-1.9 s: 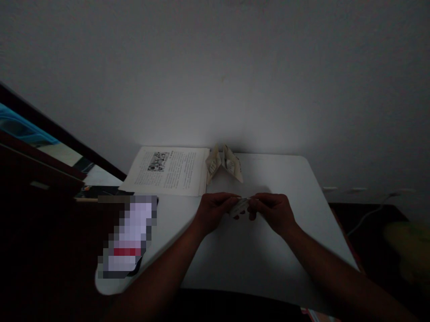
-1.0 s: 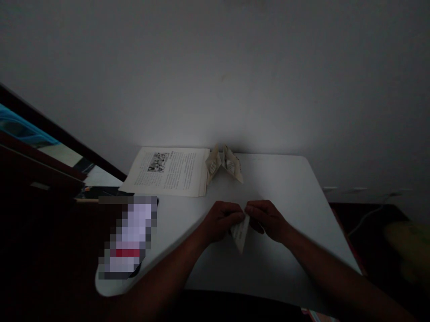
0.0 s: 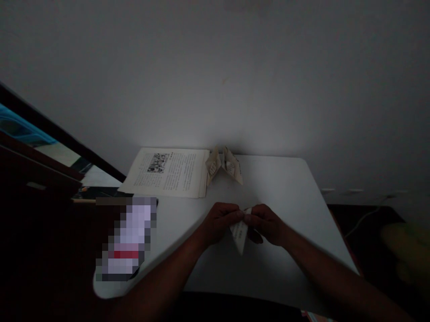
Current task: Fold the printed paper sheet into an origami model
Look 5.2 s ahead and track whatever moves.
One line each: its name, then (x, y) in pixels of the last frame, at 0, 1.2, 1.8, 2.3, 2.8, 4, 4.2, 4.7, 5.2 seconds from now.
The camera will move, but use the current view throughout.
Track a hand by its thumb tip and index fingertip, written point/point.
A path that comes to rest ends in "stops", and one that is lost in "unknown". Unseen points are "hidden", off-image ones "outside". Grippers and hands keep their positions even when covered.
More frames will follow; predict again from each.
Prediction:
folded printed paper sheet: (240, 232) (253, 212) (243, 200) (249, 213) (247, 224) (244, 236) (243, 234) (245, 225) (246, 223)
left hand: (245, 214)/(235, 226) (242, 209)/(240, 207) (241, 205)/(236, 215) (243, 209)/(237, 221) (244, 212)/(241, 223) (245, 221)/(242, 231) (246, 219)/(239, 230) (245, 210)/(240, 227) (245, 208)/(242, 232)
right hand: (244, 218)/(252, 234) (254, 204)/(262, 219) (249, 204)/(247, 207) (248, 209)/(254, 220) (244, 212)/(251, 226) (245, 215)/(255, 229) (246, 216)/(258, 230) (249, 206)/(255, 222) (246, 209)/(250, 224)

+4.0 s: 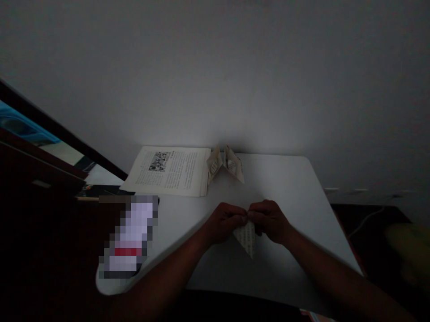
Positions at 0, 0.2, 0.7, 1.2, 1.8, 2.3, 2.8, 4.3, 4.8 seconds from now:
folded printed paper sheet: (245, 235) (245, 234) (247, 224) (247, 222) (239, 202) (239, 204) (242, 202) (244, 222) (242, 218)
left hand: (246, 220)/(244, 231) (247, 219)/(240, 229) (247, 209)/(241, 227) (246, 207)/(244, 231) (231, 190)/(236, 212) (233, 195)/(241, 201) (232, 197)/(231, 204) (243, 204)/(241, 210) (237, 200)/(234, 207)
right hand: (246, 214)/(256, 228) (247, 215)/(260, 230) (250, 205)/(257, 222) (248, 208)/(251, 223) (246, 217)/(245, 228) (245, 215)/(236, 222) (247, 205)/(247, 223) (247, 207)/(258, 220) (251, 201)/(254, 215)

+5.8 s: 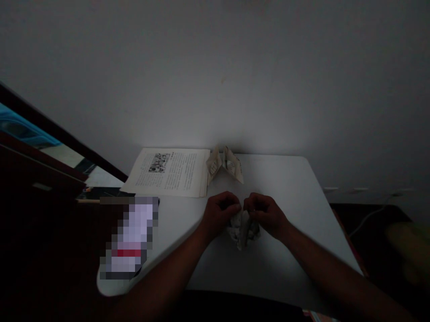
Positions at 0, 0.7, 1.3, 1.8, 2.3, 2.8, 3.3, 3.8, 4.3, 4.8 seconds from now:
folded printed paper sheet: (243, 229) (238, 190) (268, 204) (253, 217) (241, 201) (244, 211) (244, 221) (243, 227) (242, 231) (238, 237)
left hand: (241, 207)/(238, 208) (208, 185)/(209, 186) (248, 221)/(245, 221) (255, 222)/(251, 216) (239, 201)/(238, 200) (241, 205)/(240, 210) (246, 213)/(244, 221) (248, 213)/(257, 222) (248, 214)/(253, 224) (248, 215)/(248, 225)
right hand: (248, 215)/(252, 213) (272, 183)/(271, 184) (290, 176)/(293, 179) (261, 188)/(266, 188) (247, 203)/(247, 206) (248, 207)/(251, 211) (246, 213)/(251, 218) (247, 211)/(255, 226) (249, 205)/(257, 222) (248, 208)/(255, 223)

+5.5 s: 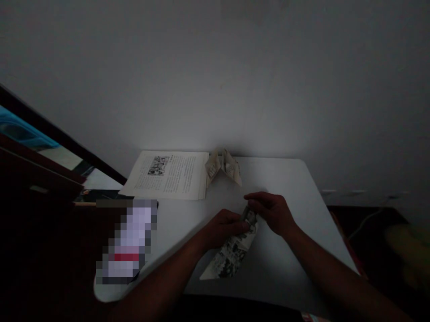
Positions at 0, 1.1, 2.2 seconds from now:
folded printed paper sheet: (234, 246) (238, 237) (240, 226)
left hand: (251, 225)/(240, 236) (242, 210)/(248, 231) (237, 207)/(230, 223)
right hand: (248, 205)/(244, 201) (245, 217)/(243, 225) (243, 216)/(245, 236)

